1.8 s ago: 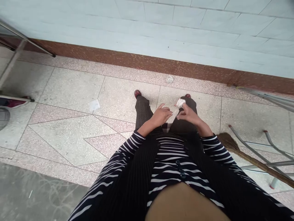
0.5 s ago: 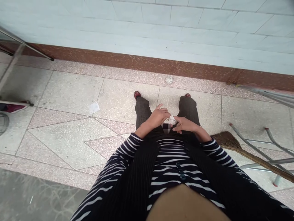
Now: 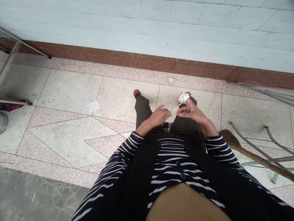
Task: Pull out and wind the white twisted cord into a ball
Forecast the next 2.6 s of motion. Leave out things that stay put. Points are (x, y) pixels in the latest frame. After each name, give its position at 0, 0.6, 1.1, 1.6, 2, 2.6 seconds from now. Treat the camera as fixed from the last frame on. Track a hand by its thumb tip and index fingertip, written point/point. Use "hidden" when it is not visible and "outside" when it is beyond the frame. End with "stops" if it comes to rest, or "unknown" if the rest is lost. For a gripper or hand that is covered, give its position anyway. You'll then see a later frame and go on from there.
white twisted cord: (184, 98) (182, 102) (185, 98) (175, 117) (176, 109) (180, 102)
left hand: (170, 114)/(170, 116) (170, 116)/(170, 118) (171, 111)/(171, 113) (168, 110)/(169, 112) (169, 114)/(168, 116) (171, 109)/(174, 108)
right hand: (177, 118)/(175, 100) (175, 118)/(175, 106) (185, 111)/(179, 93) (178, 127)/(170, 119) (173, 123)/(173, 113) (186, 115)/(176, 100)

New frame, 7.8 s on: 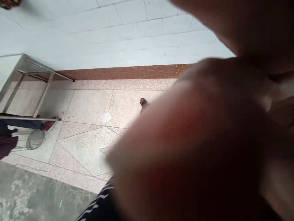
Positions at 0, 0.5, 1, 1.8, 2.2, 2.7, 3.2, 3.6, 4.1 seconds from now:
white twisted cord: hidden (174, 124) (173, 117) (177, 119) (178, 121) (181, 109) (176, 120) (178, 112) (181, 105)
left hand: (167, 124)/(167, 124) (171, 125)/(170, 125) (174, 118)/(173, 117) (177, 123)/(177, 121) (171, 121)/(168, 126) (178, 120)/(177, 125) (172, 113)/(174, 116) (175, 120)/(174, 122) (175, 122)/(175, 125)

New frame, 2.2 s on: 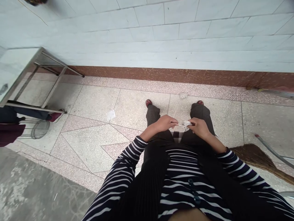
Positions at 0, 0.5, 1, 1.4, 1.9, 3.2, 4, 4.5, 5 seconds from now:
white twisted cord: (186, 125) (191, 112) (184, 124) (187, 116) (191, 108) (190, 110) (188, 106) (180, 116) (182, 125)
left hand: (178, 124)/(175, 129) (186, 124)/(183, 128) (180, 116)/(181, 119) (182, 123)/(180, 125) (182, 126)/(181, 129) (176, 115)/(176, 119) (189, 112)/(188, 117) (178, 111)/(178, 113) (181, 120)/(182, 124)
right hand: (187, 126)/(186, 127) (190, 113)/(190, 112) (183, 125)/(183, 123) (187, 117)/(187, 117) (190, 113)/(192, 111) (188, 112)/(191, 111) (187, 107)/(191, 107) (183, 119)/(184, 118) (183, 128)/(184, 121)

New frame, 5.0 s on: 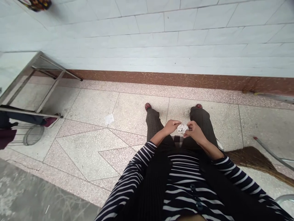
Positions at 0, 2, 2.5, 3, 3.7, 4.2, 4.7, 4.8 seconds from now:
white twisted cord: (182, 129) (186, 129) (186, 127) (188, 118) (193, 107) (188, 111) (184, 106) (179, 114)
right hand: (184, 132)/(185, 125) (187, 132)/(184, 125) (187, 129)/(184, 122) (188, 121)/(185, 114) (192, 109)/(193, 104) (187, 117)/(188, 110) (184, 109)/(183, 104) (181, 117)/(180, 111)

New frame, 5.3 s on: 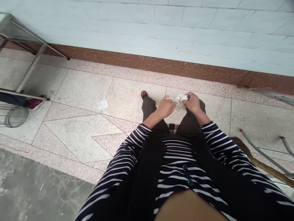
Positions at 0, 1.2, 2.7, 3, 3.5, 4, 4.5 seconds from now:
white twisted cord: (182, 98) (176, 108) (179, 104) (190, 95) (186, 102) (176, 117) (197, 94)
left hand: (176, 106)/(175, 109) (173, 97)/(175, 100) (176, 98)/(177, 102) (177, 110)/(176, 114) (177, 109)/(176, 113) (177, 110)/(177, 112) (179, 113)/(178, 118)
right hand: (182, 100)/(184, 97) (176, 112)/(176, 105) (179, 109)/(181, 103) (187, 100)/(191, 95) (184, 105)/(189, 102) (180, 121)/(180, 116) (192, 99)/(200, 95)

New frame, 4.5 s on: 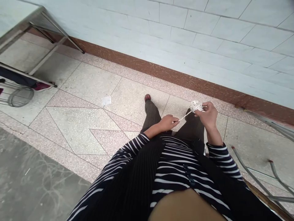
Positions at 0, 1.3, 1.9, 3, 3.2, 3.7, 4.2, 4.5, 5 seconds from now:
white twisted cord: (197, 107) (185, 121) (190, 101) (178, 112) (188, 103) (181, 108) (193, 91) (181, 106) (190, 97)
left hand: (178, 122)/(176, 125) (180, 114)/(180, 116) (178, 110)/(175, 115) (176, 103)/(176, 107) (177, 108)/(177, 112) (178, 102)/(177, 106) (178, 110)/(177, 115) (178, 100)/(178, 104) (178, 108)/(178, 111)
right hand: (192, 111)/(199, 109) (185, 125)/(186, 119) (189, 106)/(190, 100) (180, 117)/(177, 109) (186, 107)/(187, 101) (181, 113)/(180, 108) (188, 97)/(194, 91) (182, 111)/(181, 105) (188, 100)/(190, 90)

